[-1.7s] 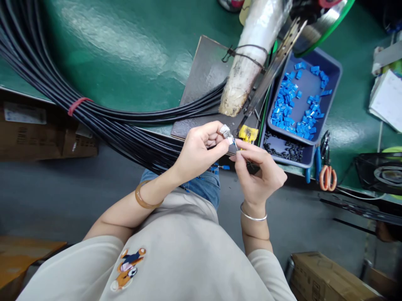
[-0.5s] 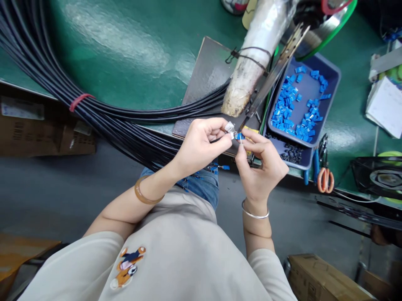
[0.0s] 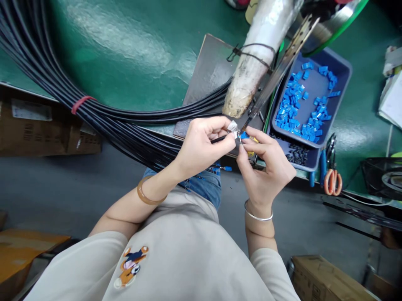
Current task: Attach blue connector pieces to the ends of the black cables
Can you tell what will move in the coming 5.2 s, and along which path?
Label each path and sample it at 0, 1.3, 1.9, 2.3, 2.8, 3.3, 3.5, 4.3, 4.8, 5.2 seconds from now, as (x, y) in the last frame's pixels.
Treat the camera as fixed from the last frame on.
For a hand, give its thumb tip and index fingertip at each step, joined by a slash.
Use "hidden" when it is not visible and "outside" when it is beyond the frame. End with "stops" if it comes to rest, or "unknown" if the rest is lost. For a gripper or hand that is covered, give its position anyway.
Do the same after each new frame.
black cable with blue connector: (224, 138) (220, 144) (220, 142) (226, 157) hidden hidden hidden hidden hidden hidden
black cable with blue connector: hidden hidden hidden hidden (147, 169) (219, 161) (222, 157) (222, 155) (215, 158) (215, 157)
left hand: (233, 137)/(233, 143) (231, 142)/(233, 147) (231, 138)/(232, 143) (230, 165)/(227, 166) (196, 207)/(193, 221) (225, 168)/(220, 169) (231, 164)/(223, 165) (231, 156)/(221, 163) (229, 160)/(225, 165) (227, 158)/(227, 161)
right hand: (242, 148)/(241, 150) (243, 149)/(242, 151) (242, 148)/(241, 149) (270, 159)/(276, 163) (255, 151)/(254, 153) (243, 161)/(244, 148) (241, 157)/(241, 153) (238, 166)/(235, 150) (237, 161)/(235, 155) (237, 157)/(237, 157)

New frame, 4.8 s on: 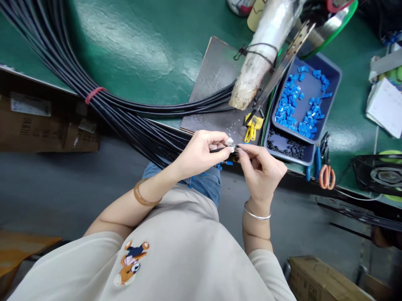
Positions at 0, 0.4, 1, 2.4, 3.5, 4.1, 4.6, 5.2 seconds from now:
black cable with blue connector: (220, 150) (220, 148) (221, 149) (235, 124) (233, 125) (231, 133) (233, 129) (223, 139)
left hand: (233, 151)/(229, 155) (232, 149)/(231, 152) (237, 153)/(236, 154) (251, 127)/(241, 131) (242, 131)/(239, 134) (249, 136)/(230, 148) (245, 135)/(238, 138) (236, 142)/(237, 146)
right hand: (240, 152)/(239, 147) (240, 148)/(241, 149) (254, 145)/(253, 146) (250, 139)/(250, 140) (250, 138)/(248, 139) (251, 140)/(249, 140) (249, 139)/(248, 140) (241, 144)/(240, 145)

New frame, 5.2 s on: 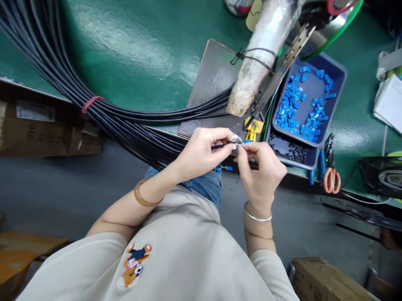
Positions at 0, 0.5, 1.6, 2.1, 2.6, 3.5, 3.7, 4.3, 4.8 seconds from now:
black cable with blue connector: (221, 145) (225, 141) (227, 138) (214, 161) hidden hidden hidden hidden hidden
black cable: hidden hidden hidden hidden (213, 118) (219, 146) (220, 147) (226, 163) (224, 149)
thin solder wire: hidden hidden hidden hidden (309, 126) (299, 105) (299, 106) (272, 143) hidden
left hand: (234, 148)/(235, 152) (239, 144)/(240, 148) (238, 140)/(235, 145) (218, 158)/(220, 159) (211, 123)/(214, 125) (230, 148)/(223, 148) (232, 148)/(225, 149) (239, 169)/(226, 176) (238, 158)/(228, 153)
right hand: (240, 150)/(239, 151) (270, 152)/(277, 147) (248, 149)/(248, 151) (296, 151)/(299, 157) (346, 176)/(318, 177) (274, 145)/(276, 144) (276, 148)/(276, 148) (277, 162)/(282, 158) (237, 152)/(237, 150)

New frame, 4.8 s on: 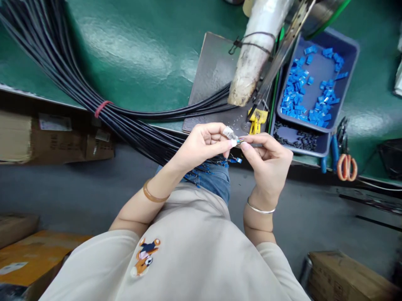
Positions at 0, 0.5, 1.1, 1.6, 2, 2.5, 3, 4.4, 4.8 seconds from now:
black cable: (229, 140) (228, 139) (228, 146) (228, 149) (228, 149) (227, 148) (227, 150) (205, 139) (217, 136)
thin solder wire: hidden hidden hidden hidden hidden hidden hidden (322, 98) (315, 91)
left hand: (243, 148)/(233, 144) (246, 143)/(231, 142) (241, 151)/(239, 152) (244, 150)/(239, 151) (244, 147)/(239, 153) (244, 147)/(236, 153) (243, 149)/(246, 153) (211, 138)/(215, 138) (225, 141)/(225, 136)
right hand: (241, 143)/(242, 141) (240, 147)/(237, 147) (244, 147)/(247, 150) (248, 146)/(250, 150) (252, 146)/(254, 141) (249, 145)/(250, 145) (249, 146)/(250, 146) (323, 123)/(327, 120) (302, 106)/(307, 108)

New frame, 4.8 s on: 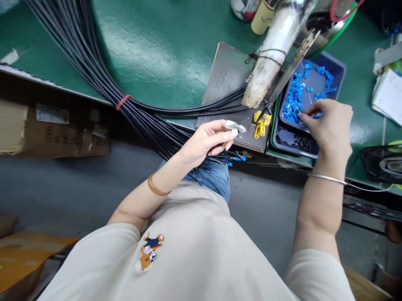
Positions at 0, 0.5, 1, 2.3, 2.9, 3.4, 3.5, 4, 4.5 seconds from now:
black cable: (231, 132) (242, 133) (245, 138) (243, 131) (245, 127) (247, 123) (247, 122) (246, 124) (243, 126)
blue connector piece: hidden (326, 119) (263, 135) (256, 129) (257, 126) (259, 122) (259, 121) (259, 122) (257, 126)
thin solder wire: (310, 100) (311, 92) hidden hidden hidden hidden hidden hidden (261, 130)
left hand: (240, 136)/(238, 133) (255, 138)/(247, 137) (252, 145)/(248, 142) (253, 133)/(248, 137) (253, 129)/(249, 134) (254, 125)/(251, 128) (254, 126)/(251, 128) (254, 127)/(251, 129) (252, 131)/(248, 132)
right hand: (299, 113)/(304, 115) (335, 110)/(338, 111) (262, 144)/(261, 142) (260, 141)/(262, 145) (259, 138)/(262, 141) (262, 133)/(262, 137) (260, 134)/(261, 138) (260, 134)/(261, 137) (262, 135)/(264, 139)

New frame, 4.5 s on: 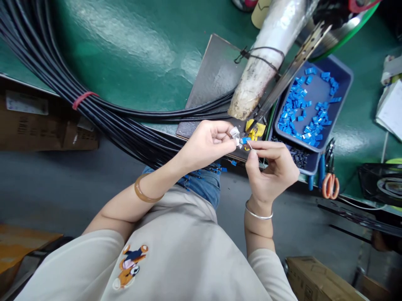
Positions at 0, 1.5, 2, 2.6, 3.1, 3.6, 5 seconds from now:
black cable: (230, 140) (229, 145) (227, 143) (230, 139) (230, 143) (233, 138) (224, 170)
blue connector piece: (246, 140) (245, 145) (244, 141) (248, 138) (244, 144) (248, 139) (245, 172)
left hand: (240, 146)/(234, 147) (238, 148)/(231, 152) (235, 143)/(231, 150) (236, 139)/(233, 146) (238, 148)/(233, 153) (238, 144)/(234, 147) (230, 173)/(235, 174)
right hand: (251, 151)/(252, 157) (247, 152)/(249, 153) (246, 150)/(244, 150) (247, 149)/(247, 151) (248, 150)/(247, 152) (249, 146)/(248, 151) (287, 150)/(273, 156)

